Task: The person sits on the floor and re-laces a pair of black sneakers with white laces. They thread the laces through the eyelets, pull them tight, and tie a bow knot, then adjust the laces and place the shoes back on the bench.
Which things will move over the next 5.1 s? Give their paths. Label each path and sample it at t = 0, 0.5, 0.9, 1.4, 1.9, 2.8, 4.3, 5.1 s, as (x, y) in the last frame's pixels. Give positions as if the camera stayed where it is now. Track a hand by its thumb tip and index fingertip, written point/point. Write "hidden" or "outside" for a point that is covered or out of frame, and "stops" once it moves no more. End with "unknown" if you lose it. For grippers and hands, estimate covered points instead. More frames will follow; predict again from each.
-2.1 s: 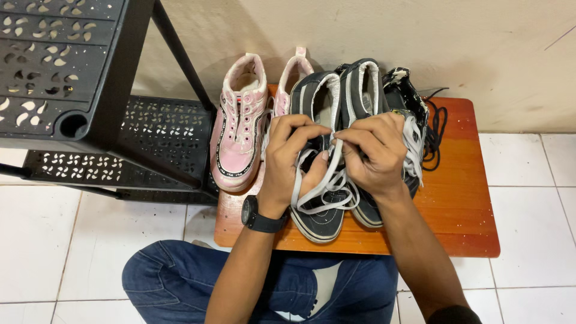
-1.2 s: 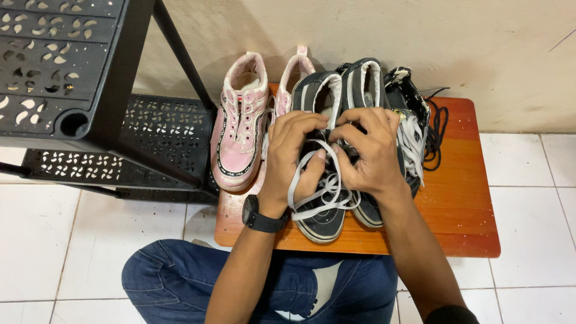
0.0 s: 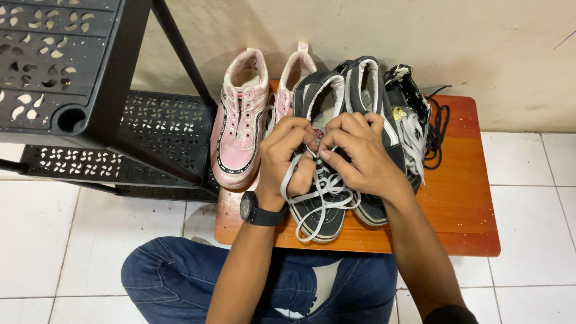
white shoelace: (320, 184) (322, 185) (325, 182) (324, 183) (324, 183) (326, 175) (327, 172) (338, 167)
right hand: (321, 156)/(326, 153) (321, 168)/(335, 158) (333, 144)/(340, 144) (322, 156)/(322, 148) (321, 148)/(323, 141) (334, 133)/(333, 130) (320, 155)/(325, 145) (332, 141)/(334, 137)

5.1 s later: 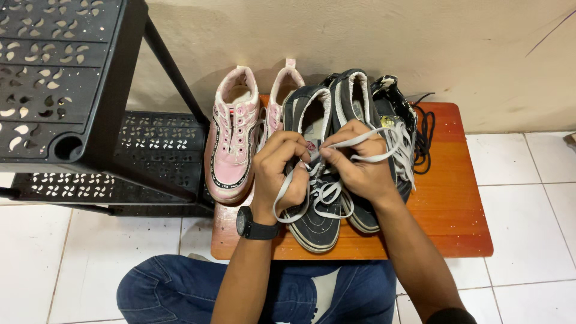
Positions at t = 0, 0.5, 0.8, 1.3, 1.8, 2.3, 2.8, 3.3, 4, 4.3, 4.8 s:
white shoelace: (329, 176) (330, 175) (328, 175) (325, 173) (324, 173) (324, 172) (324, 172) (323, 171) (325, 166) (327, 165) (331, 162)
left hand: (296, 162)/(302, 158) (298, 162)/(303, 157) (298, 162)/(302, 157) (295, 165)/(300, 159) (294, 164)/(299, 157) (287, 179)/(300, 157) (297, 168)/(299, 156) stops
right hand: (322, 151)/(324, 146) (327, 146)/(329, 142) (309, 166)/(314, 154) (325, 145)/(329, 141) (320, 148)/(323, 141) (318, 149)/(321, 144) (312, 162)/(312, 151) (311, 162)/(312, 151) (317, 148)/(322, 142) (311, 162)/(315, 150) (311, 160)/(315, 150)

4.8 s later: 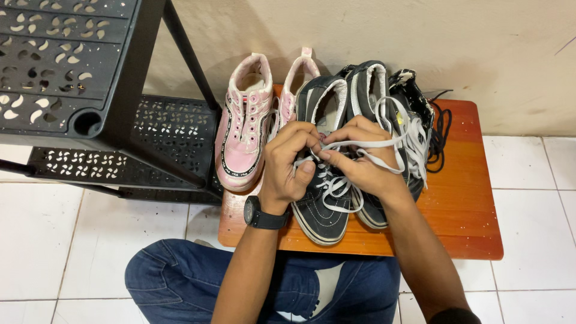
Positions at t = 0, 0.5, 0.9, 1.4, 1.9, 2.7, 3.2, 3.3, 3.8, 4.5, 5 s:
left hand: (313, 161)/(314, 150) (313, 162)/(314, 151) (312, 162)/(314, 153) (318, 161)/(319, 153) (325, 161)/(323, 154) (329, 158)/(330, 147) (328, 140)/(324, 135) (329, 144)/(326, 136) (333, 156)/(330, 146) (332, 152)/(326, 143) (329, 144)/(326, 140)
right hand: (324, 155)/(329, 145) (332, 142)/(338, 135) (343, 131)/(346, 130) (340, 142)/(344, 114) (338, 151)/(336, 140) (334, 148)/(338, 139) (330, 154)/(336, 145) (332, 151)/(336, 140) (343, 140)/(345, 132) (342, 139)/(343, 130) (332, 153)/(334, 142)

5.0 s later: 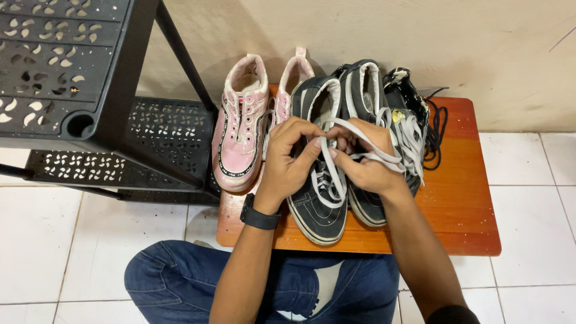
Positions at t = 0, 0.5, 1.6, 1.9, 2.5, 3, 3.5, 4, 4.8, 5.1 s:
left hand: (324, 141)/(322, 137) (329, 151)/(325, 141) (331, 155)/(331, 142) (327, 145)/(325, 140) (327, 148)/(324, 137) (319, 140)/(316, 137) (329, 151)/(325, 141) (323, 140)/(317, 136) (332, 155)/(327, 142) (324, 148)/(325, 138)
right hand: (329, 150)/(330, 139) (339, 134)/(340, 131) (341, 134)/(344, 130) (332, 146)/(335, 134) (335, 139)/(337, 130) (336, 147)/(330, 132) (338, 137)/(340, 136) (330, 151)/(334, 134) (334, 143)/(337, 139) (366, 123)/(370, 120)

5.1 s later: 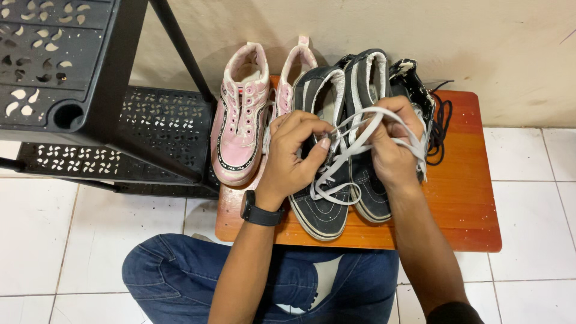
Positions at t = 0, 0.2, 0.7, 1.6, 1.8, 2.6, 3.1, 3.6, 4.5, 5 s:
white shoelace: (353, 148) (341, 144) (341, 152) (341, 151) (343, 153) (339, 148) (333, 154) (334, 154) (332, 151) (332, 148)
left hand: (326, 144)/(328, 133) (320, 141)/(323, 136) (316, 151)/(313, 148) (319, 151)/(310, 152) (320, 152)/(308, 152) (320, 148)/(313, 148) (314, 144)/(310, 146) (315, 143)/(314, 139) (322, 156)/(322, 149) (329, 149)/(326, 140)
right hand: (370, 118)/(373, 115) (350, 124)/(356, 114) (339, 150)/(339, 119) (351, 143)/(358, 143) (363, 149)/(365, 135) (347, 135)/(353, 152) (321, 159)/(327, 160) (324, 163)/(329, 165) (346, 144)/(347, 145) (327, 156)/(332, 143)

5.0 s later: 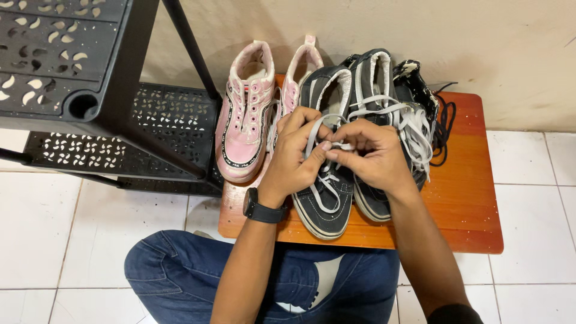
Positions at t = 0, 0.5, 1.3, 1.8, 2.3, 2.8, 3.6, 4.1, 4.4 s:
white shoelace: (335, 146) (338, 142) (341, 132) (339, 129) (347, 130) (342, 127) (337, 124) (336, 125) (347, 128)
left hand: (332, 146)/(330, 138) (333, 151)/(328, 142) (332, 145)/(327, 133) (329, 133)/(326, 130) (333, 143)/(331, 132) (331, 134)/(329, 131) (330, 140)/(328, 130) (326, 137)/(323, 100) (333, 146)/(324, 118)
right hand: (330, 153)/(335, 140) (350, 134)/(360, 130) (343, 132)/(347, 130) (327, 151)/(336, 142) (352, 125)/(358, 126) (322, 154)/(327, 142) (326, 157)/(335, 137) (329, 143)/(339, 143) (343, 130)/(347, 132)

